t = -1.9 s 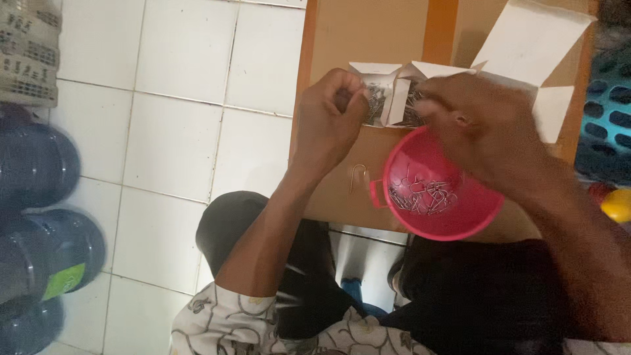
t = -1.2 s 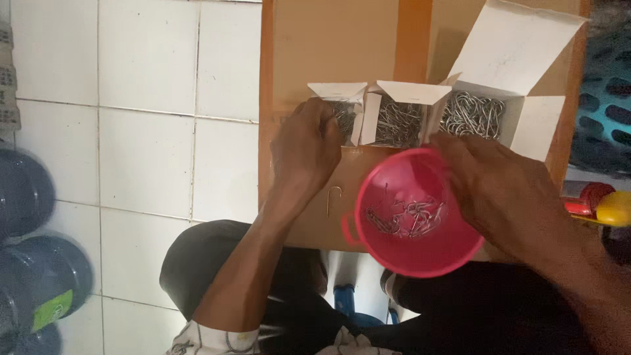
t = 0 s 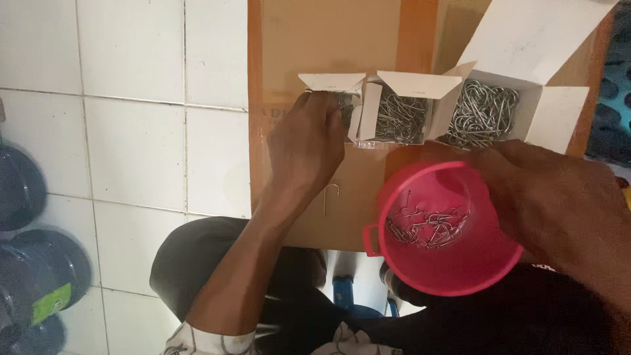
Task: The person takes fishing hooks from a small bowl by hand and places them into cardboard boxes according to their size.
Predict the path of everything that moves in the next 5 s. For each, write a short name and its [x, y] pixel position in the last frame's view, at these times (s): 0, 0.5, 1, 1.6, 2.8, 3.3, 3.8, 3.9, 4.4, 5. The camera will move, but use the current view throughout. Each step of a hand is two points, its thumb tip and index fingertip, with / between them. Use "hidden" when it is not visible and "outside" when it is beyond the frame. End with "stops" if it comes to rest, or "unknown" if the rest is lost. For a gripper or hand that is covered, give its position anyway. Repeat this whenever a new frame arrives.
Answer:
left hand: [324, 119]/[321, 133] [331, 112]/[334, 112] [306, 110]/[310, 118] [314, 139]/[321, 145] [338, 151]/[343, 157] [333, 162]/[348, 159] [333, 167]/[356, 158] [332, 164]/[352, 162] [338, 166]/[350, 165] [341, 169]/[356, 159]
right hand: [495, 186]/[460, 160] [487, 201]/[472, 177] [495, 213]/[482, 189] [475, 179]/[468, 177] [399, 194]/[397, 164] [432, 150]/[414, 146] [386, 150]/[384, 126] [405, 144]/[382, 125] [410, 131]/[414, 138] [395, 132]/[411, 131]

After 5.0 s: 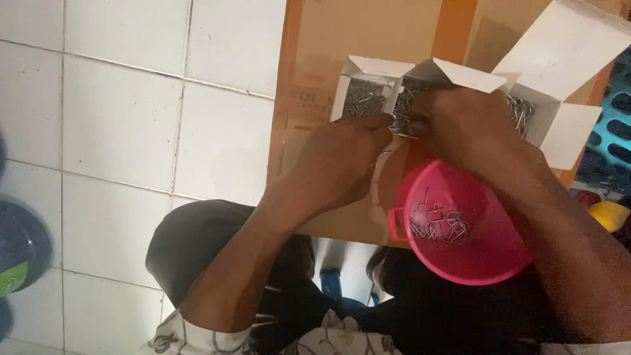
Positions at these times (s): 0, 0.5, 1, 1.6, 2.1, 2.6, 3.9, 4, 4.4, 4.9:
pink plastic bowl: [470, 222] [470, 222] [470, 222] [470, 222] [470, 222] [470, 222] [442, 213] stops
small bunch of metal fishing hooks: hidden hidden hidden [386, 103] [361, 97] [359, 86] hidden hidden hidden [422, 161]
left hand: [366, 156]/[382, 148] [362, 151]/[379, 151] [378, 146]/[385, 150] [389, 117]/[378, 123] [344, 107]/[346, 109] [351, 102]/[349, 108] [333, 102]/[336, 105] [329, 105]/[336, 110] [340, 114]/[344, 115] [423, 173]/[414, 179]
right hand: [414, 127]/[429, 129] [420, 133]/[428, 132] [442, 133]/[442, 135] [411, 139]/[416, 138] [428, 117]/[424, 100] [485, 144]/[490, 134] [504, 192]/[510, 183] [462, 217]/[455, 200] [415, 200]/[405, 192] [440, 189]/[453, 212]

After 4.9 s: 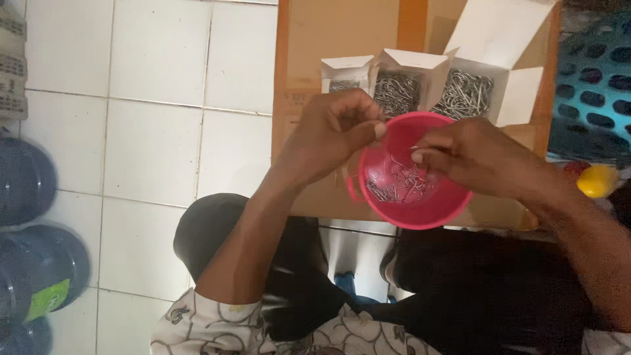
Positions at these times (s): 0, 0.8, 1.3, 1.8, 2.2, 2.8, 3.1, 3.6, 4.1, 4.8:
small bunch of metal fishing hooks: [382, 116] [412, 126] [415, 109] [414, 109] [412, 107] [399, 100] [338, 64] [274, 50] [260, 49] [264, 48]
metal fishing hook: [414, 149] [413, 142] [423, 118] [420, 118] hidden hidden hidden hidden hidden hidden
left hand: [385, 126]/[377, 131] [408, 120]/[400, 127] [412, 113]/[408, 109] [416, 125]/[410, 122] [413, 123]/[409, 122] [404, 115]/[399, 111] [343, 77]/[340, 82] [286, 63]/[284, 64] [268, 61]/[270, 64] [275, 63]/[273, 67]
right hand: [416, 156]/[432, 176] [425, 152]/[411, 152] [429, 132]/[423, 120] [422, 130]/[416, 129] [425, 135]/[414, 134] [417, 122]/[405, 127] [435, 107]/[437, 117] [420, 114]/[415, 117] [372, 92]/[362, 95] [348, 93]/[324, 70]

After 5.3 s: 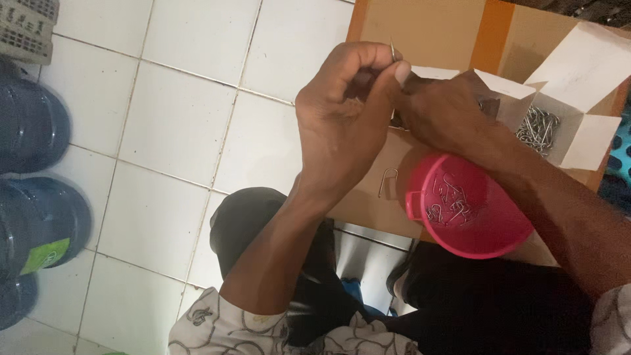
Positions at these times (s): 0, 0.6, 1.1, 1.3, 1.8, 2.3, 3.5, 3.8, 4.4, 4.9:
small bunch of metal fishing hooks: [394, 53] [429, 93] [452, 107] [401, 82] [395, 88] hidden [492, 179] [495, 183] [493, 189] [506, 183]
small metal fishing hook: hidden [451, 101] [458, 117] [447, 107] hidden hidden hidden hidden hidden hidden
tangled metal fishing hooks: hidden hidden hidden hidden hidden hidden [494, 197] [512, 203] [504, 197] [503, 196]
left hand: [399, 71]/[397, 77] [426, 105]/[420, 112] [451, 123]/[450, 126] [393, 95]/[389, 99] [384, 102]/[386, 105] [392, 124]/[394, 125] [484, 187]/[480, 192] [492, 194]/[485, 197] [490, 201]/[486, 200] [505, 197]/[496, 194]
right hand: [397, 107]/[393, 80] [453, 116]/[453, 124] [455, 134]/[459, 132] [451, 118]/[460, 115] [427, 108]/[434, 113] [450, 209]/[439, 188] [514, 188]/[501, 190] [527, 196]/[520, 190] [525, 193]/[515, 191] [512, 193]/[512, 186]

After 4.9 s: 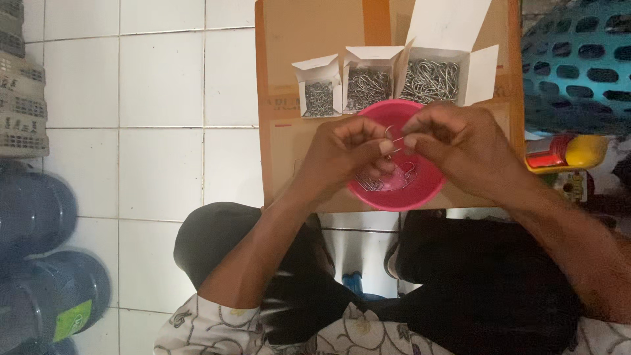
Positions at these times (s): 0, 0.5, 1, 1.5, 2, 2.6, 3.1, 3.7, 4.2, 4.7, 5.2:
small bunch of metal fishing hooks: [389, 133] [385, 127] [313, 89] [316, 85] [321, 81] [352, 97] [383, 120] [362, 102] [377, 104] [378, 105] [279, 54]
metal fishing hook: hidden hidden hidden hidden hidden [381, 152] [402, 147] [381, 119] [386, 115] hidden hidden
left hand: [391, 145]/[387, 145] [383, 140]/[383, 140] [314, 94]/[313, 95] [314, 95]/[317, 96] [317, 86]/[319, 84] [355, 106]/[353, 103] [383, 133]/[383, 129] [367, 109]/[362, 120] [377, 116]/[377, 108] [377, 116]/[378, 113] [284, 67]/[284, 61]
right hand: [408, 141]/[407, 136] [391, 153]/[387, 166] [392, 127]/[384, 144] [381, 168]/[376, 155] [376, 163]/[369, 156] [396, 149]/[388, 149] [388, 136]/[384, 134] [396, 128]/[388, 109] [393, 121]/[392, 122] [386, 128]/[384, 126] [365, 96]/[369, 106]

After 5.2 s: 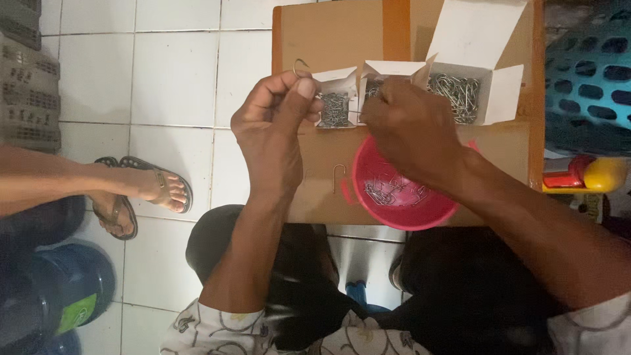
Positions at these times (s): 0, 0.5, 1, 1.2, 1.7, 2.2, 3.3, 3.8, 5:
small bunch of metal fishing hooks: [302, 70] [300, 67] [320, 73] [327, 76] [356, 99] [399, 142] [398, 120] [397, 120] [393, 114]
left hand: [306, 84]/[306, 77] [304, 83]/[305, 78] [324, 90]/[322, 85] [331, 92]/[330, 89] [356, 105]/[358, 107] [402, 153]/[402, 150] [399, 133]/[398, 130] [398, 135]/[398, 127] [393, 127]/[392, 122]
right hand: [383, 111]/[388, 122] [359, 103]/[363, 107] [395, 183]/[371, 164] [392, 185]/[381, 175] [413, 151]/[412, 157] [422, 151]/[408, 133] [413, 138]/[413, 128] [412, 144]/[412, 139] [421, 132]/[407, 125]

